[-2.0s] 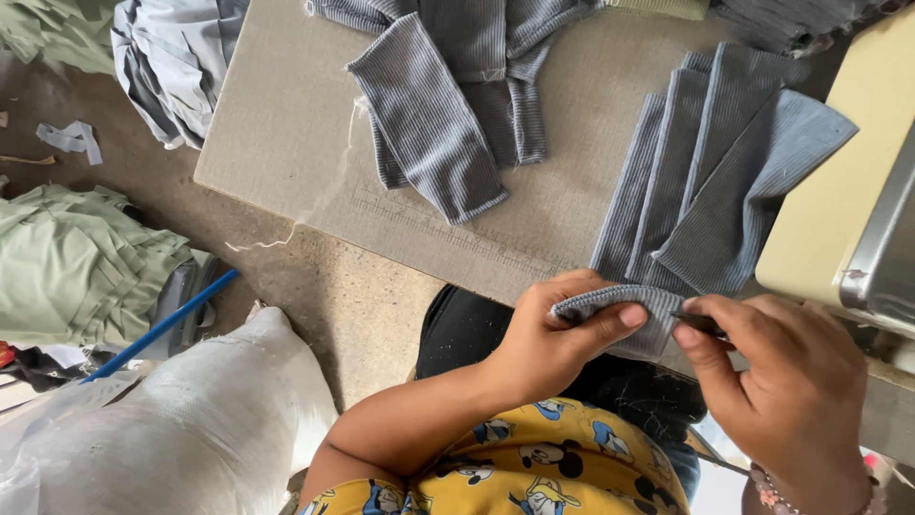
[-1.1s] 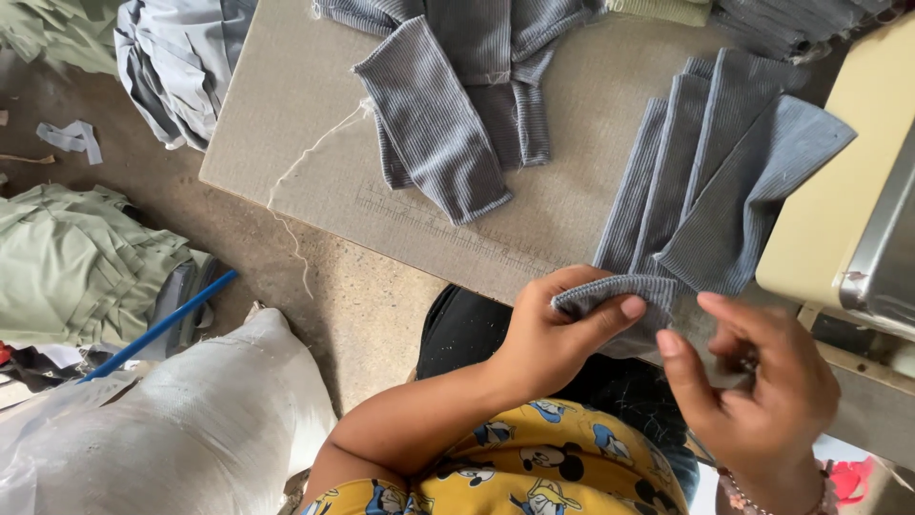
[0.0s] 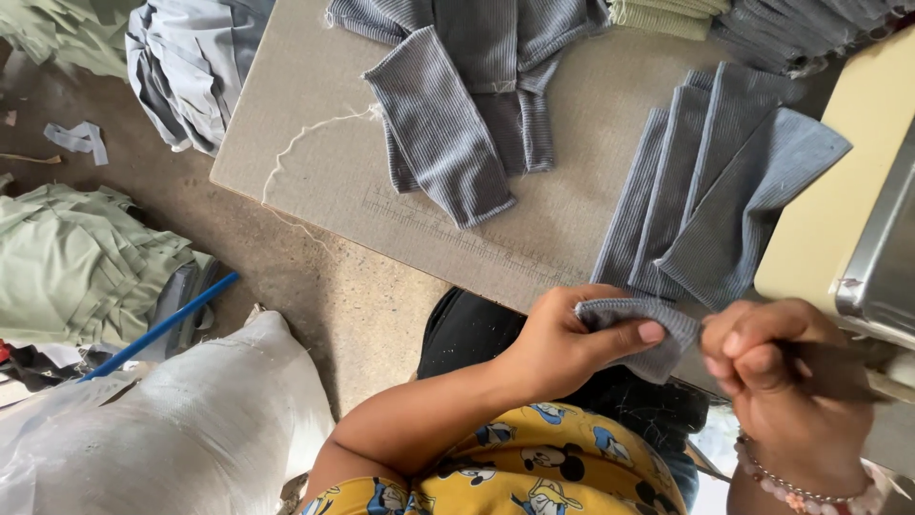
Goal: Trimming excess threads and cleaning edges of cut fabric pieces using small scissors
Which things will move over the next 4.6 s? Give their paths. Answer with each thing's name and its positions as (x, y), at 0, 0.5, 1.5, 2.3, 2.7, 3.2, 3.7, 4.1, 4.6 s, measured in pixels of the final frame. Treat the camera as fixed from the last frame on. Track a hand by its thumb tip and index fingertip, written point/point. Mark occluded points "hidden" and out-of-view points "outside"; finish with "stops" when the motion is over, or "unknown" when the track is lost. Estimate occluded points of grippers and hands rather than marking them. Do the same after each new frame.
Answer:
grey ribbed fabric piece: (646, 323) (635, 310) (632, 308) (619, 301) (578, 290) (622, 350) (611, 362) (629, 362) (632, 353)
small dark thread snips: (826, 369) (757, 341) hidden (726, 358) (732, 360) (719, 349) (699, 335) (728, 342) (745, 361)
left hand: (658, 334)/(641, 337) (641, 317)/(623, 325) (637, 310)/(632, 312) (624, 307)/(619, 301) (481, 241)/(391, 195) (633, 319)/(624, 328) (636, 328)/(635, 324) (650, 341)/(647, 333) (639, 335)/(638, 322)
right hand: (752, 356)/(736, 357) (703, 346)/(749, 296) (869, 396)/(851, 388) (651, 356)/(684, 274) (671, 359)/(666, 323) (688, 339)/(718, 310) (680, 326)/(694, 296) (697, 348)/(719, 314) (677, 342)/(701, 306)

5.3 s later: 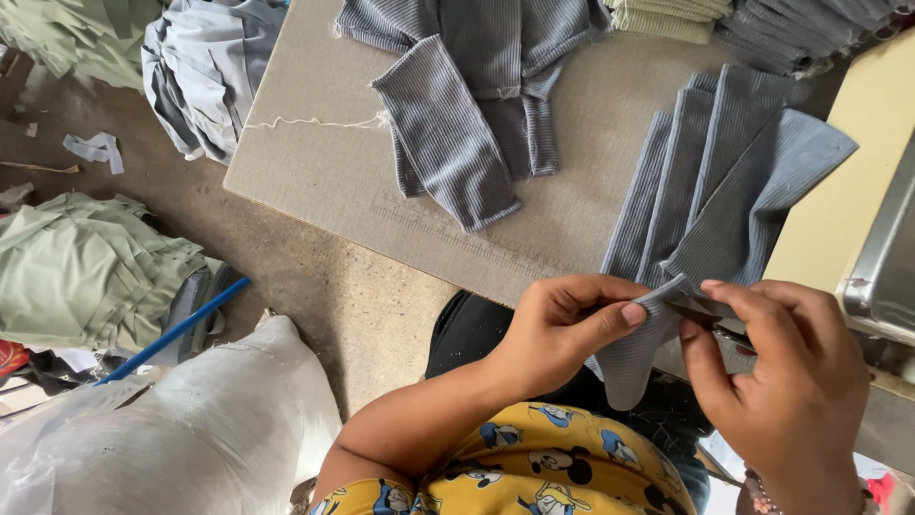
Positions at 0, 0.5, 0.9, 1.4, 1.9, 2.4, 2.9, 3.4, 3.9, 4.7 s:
grey ribbed fabric piece: (635, 340) (633, 346) (623, 341) (643, 311) (670, 340) (675, 344) (650, 361) (640, 333) (638, 322) (658, 318)
small dark thread snips: (715, 323) (719, 328) (719, 344) (719, 366) (850, 330) (855, 349) (785, 334) (713, 331) (714, 335) (724, 359)
left hand: (637, 314)/(657, 301) (640, 316)/(658, 303) (648, 316)/(641, 311) (657, 327)/(653, 307) (668, 351)/(666, 329) (671, 361)/(662, 353) (650, 316)/(667, 315) (641, 305)/(658, 303) (659, 329)/(643, 321) (670, 333)/(670, 319)
right hand: (699, 312)/(715, 287) (696, 319)/(713, 282) (818, 375)/(830, 303) (681, 317)/(677, 322) (797, 356)/(781, 348) (801, 366)/(795, 356) (711, 323)/(756, 264) (701, 323)/(715, 302) (682, 348)/(705, 312) (690, 373)/(726, 338)

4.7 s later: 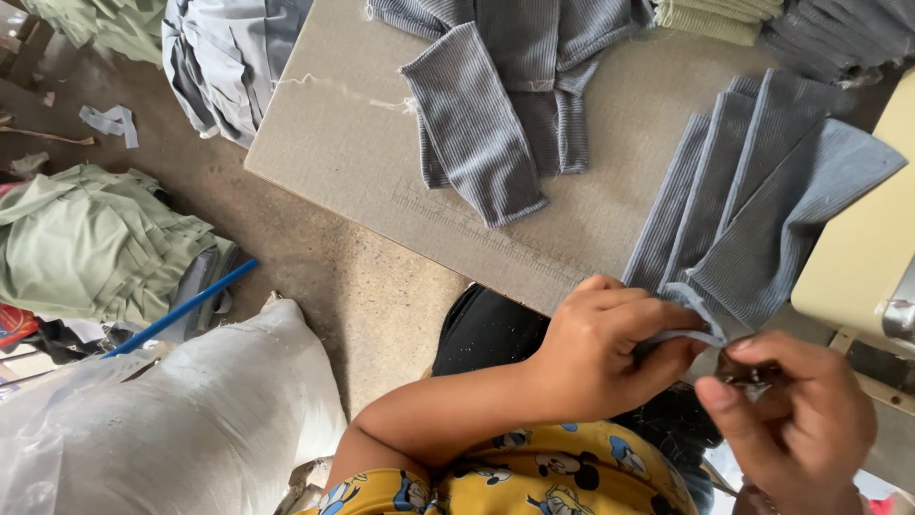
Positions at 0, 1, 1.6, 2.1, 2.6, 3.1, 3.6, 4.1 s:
grey ribbed fabric piece: (683, 326) (700, 356) (646, 332) (657, 317) (660, 299) (663, 299) (663, 300) (652, 344)
small dark thread snips: (746, 372) (846, 342) (758, 333) (748, 327) stops
left hand: (694, 342)/(696, 328) (737, 328)/(740, 316) (676, 299)/(696, 289) (678, 308)/(695, 288) (681, 307)/(695, 287) (680, 308)/(694, 288) (680, 306)/(694, 289) (692, 304)/(705, 305)
right hand: (709, 384)/(750, 351) (801, 350)/(816, 296) (729, 329)/(764, 295) (724, 317)/(754, 290) (724, 314)/(749, 290) (731, 314)/(757, 290) (727, 315)/(750, 287) (711, 339)/(739, 298)

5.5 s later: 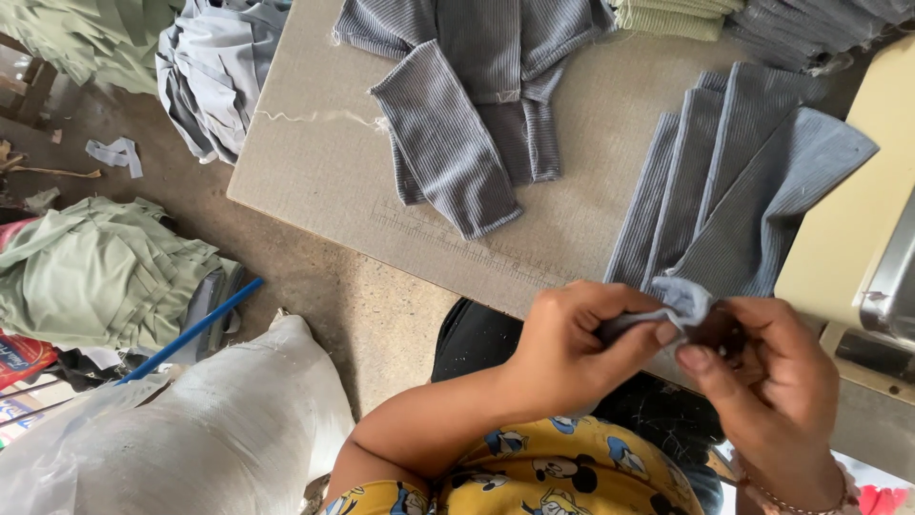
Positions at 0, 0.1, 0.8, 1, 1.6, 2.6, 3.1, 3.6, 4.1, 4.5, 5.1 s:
grey ribbed fabric piece: (665, 312) (668, 317) (650, 364) (645, 363) (642, 355) (631, 357) (629, 356) (630, 356) (630, 358) (673, 354) (659, 321)
small dark thread snips: (722, 336) (718, 347) (852, 398) (826, 388) (821, 411) (756, 371) (873, 385) (891, 386) (873, 354) (861, 334) (719, 346)
left hand: (668, 325)/(662, 325) (676, 333)/(670, 334) (681, 320)/(700, 303) (672, 314)/(692, 304) (688, 341)/(695, 334) (659, 307)/(656, 321) (667, 312)/(663, 321) (670, 312)/(665, 324) (653, 313)/(651, 326) (651, 340)/(655, 334) (657, 342)/(657, 330)
right hand: (690, 346)/(715, 309) (697, 362)/(718, 320) (778, 357)/(801, 332) (747, 338)/(764, 315) (753, 389)/(725, 391) (693, 326)/(699, 307) (787, 387)/(759, 378) (808, 396)/(793, 389) outside (773, 317)/(773, 307) (704, 333)/(720, 306)

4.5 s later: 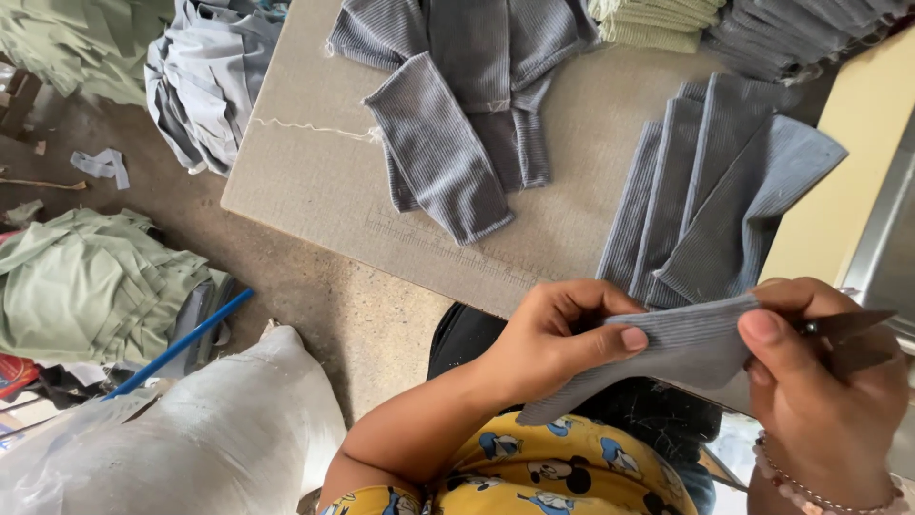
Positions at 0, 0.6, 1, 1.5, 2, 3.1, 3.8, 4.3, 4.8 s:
grey ribbed fabric piece: (661, 351) (647, 318) (643, 312) (641, 311) (626, 307) (628, 340) (620, 338) stops
small dark thread snips: (836, 326) (704, 341) (708, 340) (731, 352) (729, 365) hidden (805, 370) (707, 351) (702, 343)
left hand: (639, 337)/(643, 331) (645, 339)/(645, 327) (645, 336)/(641, 318) (650, 328)/(650, 313) (648, 313)/(637, 299) (648, 368)/(648, 326) (636, 371)/(648, 332) (637, 349)/(642, 331) (641, 349)/(643, 324)
right hand: (754, 312)/(754, 303) (690, 330)/(704, 303) (694, 326)/(706, 305) (694, 368)/(714, 336) (663, 340)/(673, 316) unknown

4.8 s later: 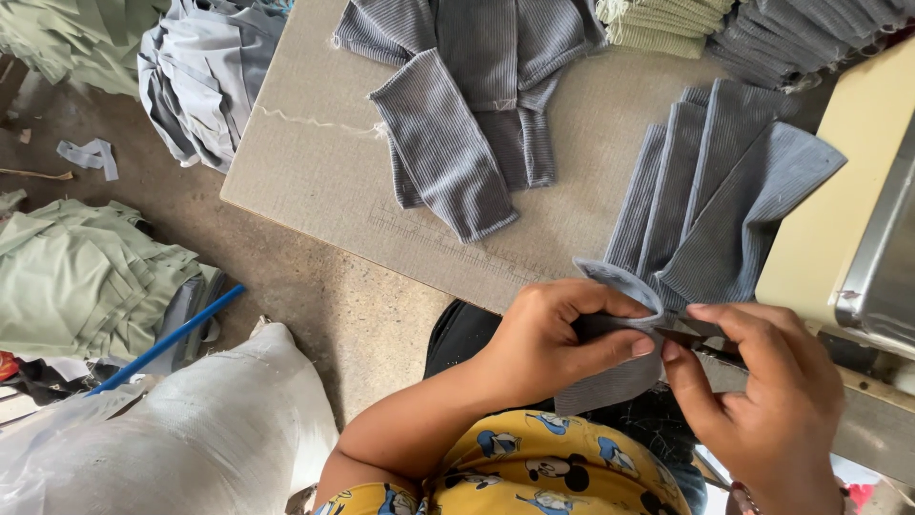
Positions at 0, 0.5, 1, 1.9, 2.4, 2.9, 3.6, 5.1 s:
grey ribbed fabric piece: (622, 332) (669, 324) (624, 308) (630, 300) (630, 337) (628, 329) (652, 352) (650, 372)
small dark thread snips: (703, 342) (764, 386) (809, 397) (750, 359) (723, 342) (723, 342) (773, 362) (803, 428)
left hand: (647, 347)/(647, 322) (681, 346)/(682, 336) (645, 320)/(641, 302) (639, 308)/(646, 290) (644, 333)/(655, 314) (643, 334)/(650, 312) (645, 329)/(653, 319) (664, 360)/(670, 346)
right hand: (677, 338)/(699, 316) (734, 398)/(746, 364) (741, 363)/(746, 336) (669, 427)/(663, 432) (694, 329)/(714, 301) (693, 329)/(711, 300) (750, 378)/(747, 333) (736, 387)/(726, 395)

